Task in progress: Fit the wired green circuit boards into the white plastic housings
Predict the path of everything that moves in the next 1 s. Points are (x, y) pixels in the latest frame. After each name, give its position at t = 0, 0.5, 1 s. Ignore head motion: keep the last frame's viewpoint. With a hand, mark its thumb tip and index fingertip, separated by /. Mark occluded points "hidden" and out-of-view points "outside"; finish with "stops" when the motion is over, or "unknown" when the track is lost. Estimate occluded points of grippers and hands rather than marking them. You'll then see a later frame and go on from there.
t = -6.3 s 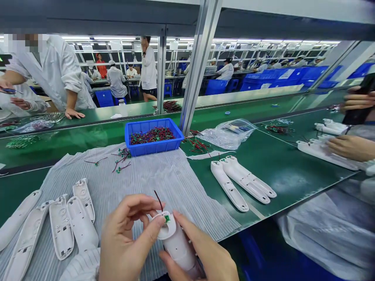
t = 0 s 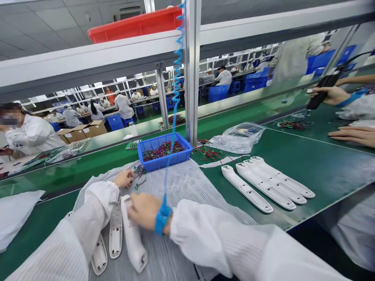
white plastic housing: (133, 234) (207, 229) (196, 252)
wired green circuit board: hidden (134, 173) (151, 196)
left hand: (136, 176)/(135, 177) (133, 175)/(129, 174) (153, 193)/(151, 193)
right hand: (131, 206)/(132, 205) (221, 227)/(229, 233) (202, 235)/(200, 237)

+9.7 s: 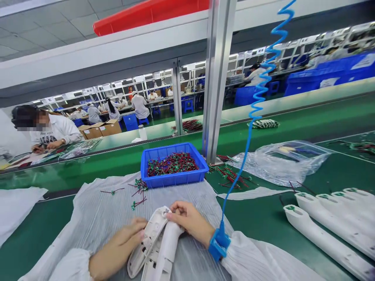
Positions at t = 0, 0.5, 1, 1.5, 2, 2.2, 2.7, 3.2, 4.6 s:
white plastic housing: (167, 250) (155, 256) (167, 237) (173, 215) (156, 203) (159, 201) (154, 204) (144, 217) (128, 217)
white plastic housing: (154, 261) (152, 237) stops
white plastic housing: (146, 240) (137, 240) stops
wired green circuit board: hidden (112, 190) (117, 177) (158, 196) (154, 208) (154, 209) (161, 210) (161, 212) (156, 203)
left hand: (142, 227)/(150, 221) (108, 195)/(113, 192) (117, 177)/(119, 180) (161, 195)/(163, 195) (162, 205)/(160, 204) (158, 210)/(155, 210) (167, 203)/(165, 207) (167, 206)/(165, 213) (159, 207)/(161, 198)
right hand: (164, 215)/(169, 215) (167, 233)/(166, 215) (167, 207)/(168, 203) (174, 204)/(179, 194) (178, 214)/(178, 212) (184, 213)/(180, 207) (180, 221)/(175, 216) (171, 227)/(171, 218) (171, 216)/(160, 206)

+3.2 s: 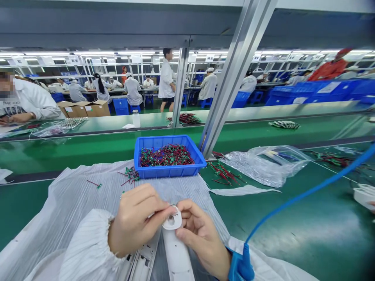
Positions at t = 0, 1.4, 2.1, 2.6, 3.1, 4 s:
white plastic housing: (177, 248) (150, 231) (124, 260) (277, 236) (275, 280) (275, 280)
white plastic housing: (144, 261) (144, 261) (144, 261) (144, 261) (139, 259) (180, 234)
wired green circuit board: (171, 216) (164, 201) (153, 204) (190, 212) (242, 223) (242, 223)
wired green circuit board: (98, 186) (98, 186) (98, 186) (96, 180) (97, 166) (91, 183)
left hand: (174, 206)/(170, 213) (167, 208)/(167, 196) (126, 259)/(138, 265) (95, 184)/(99, 181) (98, 171)/(98, 167) (85, 189)/(93, 175)
right hand: (177, 230)/(174, 217) (172, 213)/(163, 204) (174, 220)/(158, 195) (254, 206)/(255, 193) (167, 254)/(146, 246) (182, 244)/(180, 216)

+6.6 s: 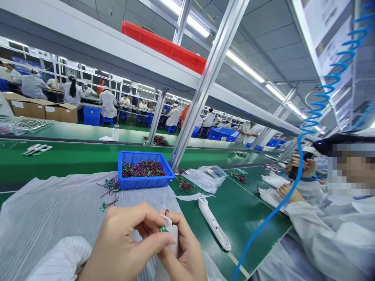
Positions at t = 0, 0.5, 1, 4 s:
white plastic housing: (167, 250) (160, 259) hidden (221, 234)
wired green circuit board: (163, 229) (156, 222) (161, 218) (205, 205)
left hand: (171, 233)/(166, 232) (159, 223)/(154, 230) (162, 222)/(158, 198) outside
right hand: (156, 234)/(157, 227) outside/(141, 232) unknown

